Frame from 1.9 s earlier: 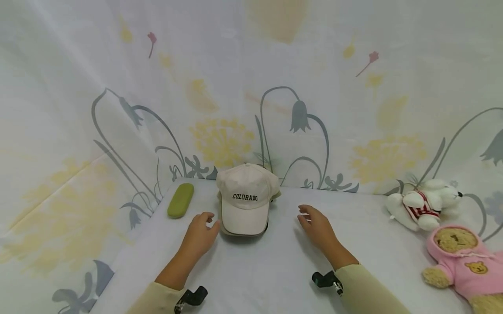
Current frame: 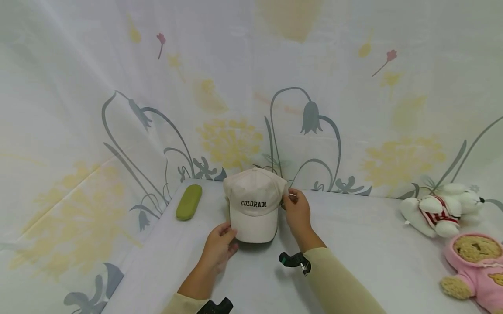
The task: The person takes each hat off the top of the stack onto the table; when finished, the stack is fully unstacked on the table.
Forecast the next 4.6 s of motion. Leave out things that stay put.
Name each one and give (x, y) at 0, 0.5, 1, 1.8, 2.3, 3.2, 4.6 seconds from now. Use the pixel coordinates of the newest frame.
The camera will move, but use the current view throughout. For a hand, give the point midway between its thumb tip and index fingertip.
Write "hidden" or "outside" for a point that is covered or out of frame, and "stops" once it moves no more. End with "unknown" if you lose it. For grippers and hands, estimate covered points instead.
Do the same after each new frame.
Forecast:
white Colorado cap: (254, 204) (252, 205) (254, 207) (276, 221) (294, 227) (319, 240) (317, 223)
left hand: (236, 224) (235, 228) (236, 229) (254, 240) (271, 247) (295, 259) (299, 244)
right hand: (287, 191) (286, 195) (289, 197) (312, 209) (332, 215) (355, 232) (348, 218)

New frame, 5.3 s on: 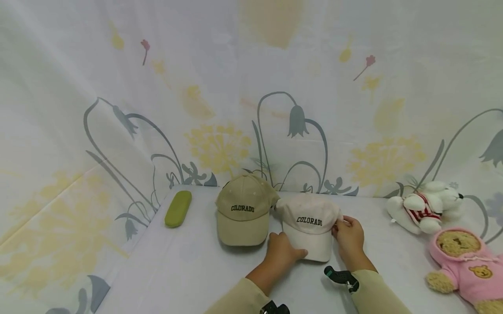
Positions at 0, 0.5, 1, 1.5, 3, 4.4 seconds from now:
white Colorado cap: (309, 223) (309, 218) (309, 218) (308, 217) (312, 213) (312, 213)
left hand: (297, 244) (298, 241) (300, 242) (298, 239) (258, 251) (224, 237)
right hand: (341, 217) (341, 214) (340, 217) (340, 217) (304, 219) (281, 200)

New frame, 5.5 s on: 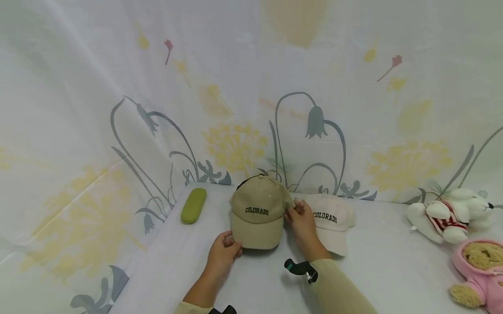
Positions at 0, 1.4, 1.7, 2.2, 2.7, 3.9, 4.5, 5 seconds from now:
khaki Colorado cap: (258, 212) (276, 229) (284, 231) (305, 237) (329, 242) (386, 255) stops
left hand: (240, 236) (255, 252) (261, 254) (277, 258) (298, 260) (351, 270) (355, 273) (358, 274)
right hand: (294, 204) (317, 216) (326, 219) (348, 228) (373, 238) (435, 258) (435, 263) (429, 263)

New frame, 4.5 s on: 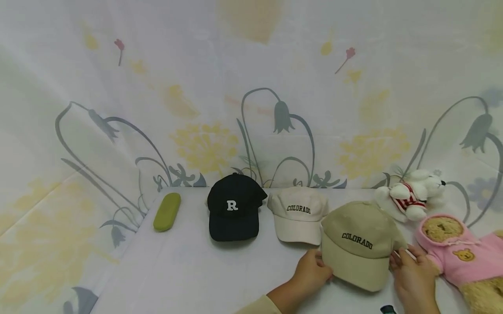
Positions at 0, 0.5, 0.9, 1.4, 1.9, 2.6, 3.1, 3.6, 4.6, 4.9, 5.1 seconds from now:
khaki Colorado cap: (358, 243) (356, 240) (357, 242) (356, 242) (355, 242) (358, 235) (358, 228) stops
left hand: (329, 261) (331, 261) (333, 265) (312, 268) (280, 266) (230, 241) (212, 236) stops
right hand: (400, 242) (395, 243) (393, 245) (376, 261) (362, 270) (369, 263) (369, 255) (369, 252) (305, 225) (289, 221) (279, 218)

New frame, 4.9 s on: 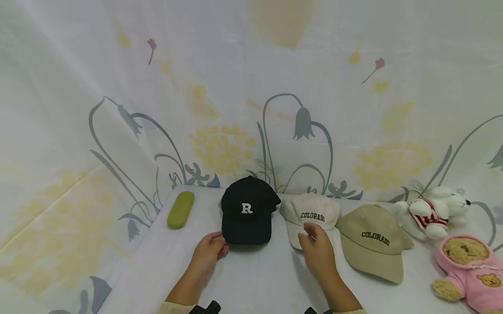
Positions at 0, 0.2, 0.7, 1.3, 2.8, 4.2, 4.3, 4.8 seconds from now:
navy cap with white R: (248, 209) (248, 209) (248, 209) (248, 210) (251, 225) (284, 245) (288, 248) (311, 257)
left hand: (226, 235) (226, 234) (226, 234) (228, 234) (229, 249) (257, 270) (260, 272) (281, 280)
right hand: (304, 228) (293, 224) (280, 216) (277, 207) (278, 219) (315, 240) (319, 242) (342, 253)

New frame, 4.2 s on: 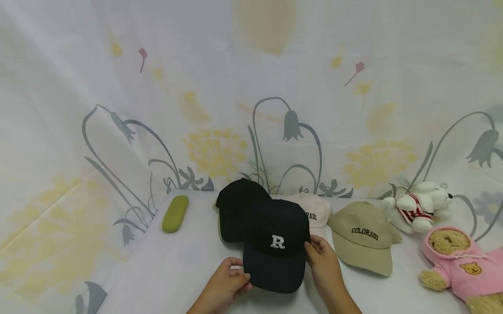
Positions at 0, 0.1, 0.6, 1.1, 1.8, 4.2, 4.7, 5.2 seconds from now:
navy cap with white R: (277, 243) (280, 246) (303, 254) (321, 259) (345, 266) (383, 287) stops
left hand: (251, 269) (254, 271) (274, 277) (291, 278) (317, 283) (352, 303) stops
right hand: (306, 238) (311, 240) (334, 250) (350, 254) (374, 260) (413, 282) unknown

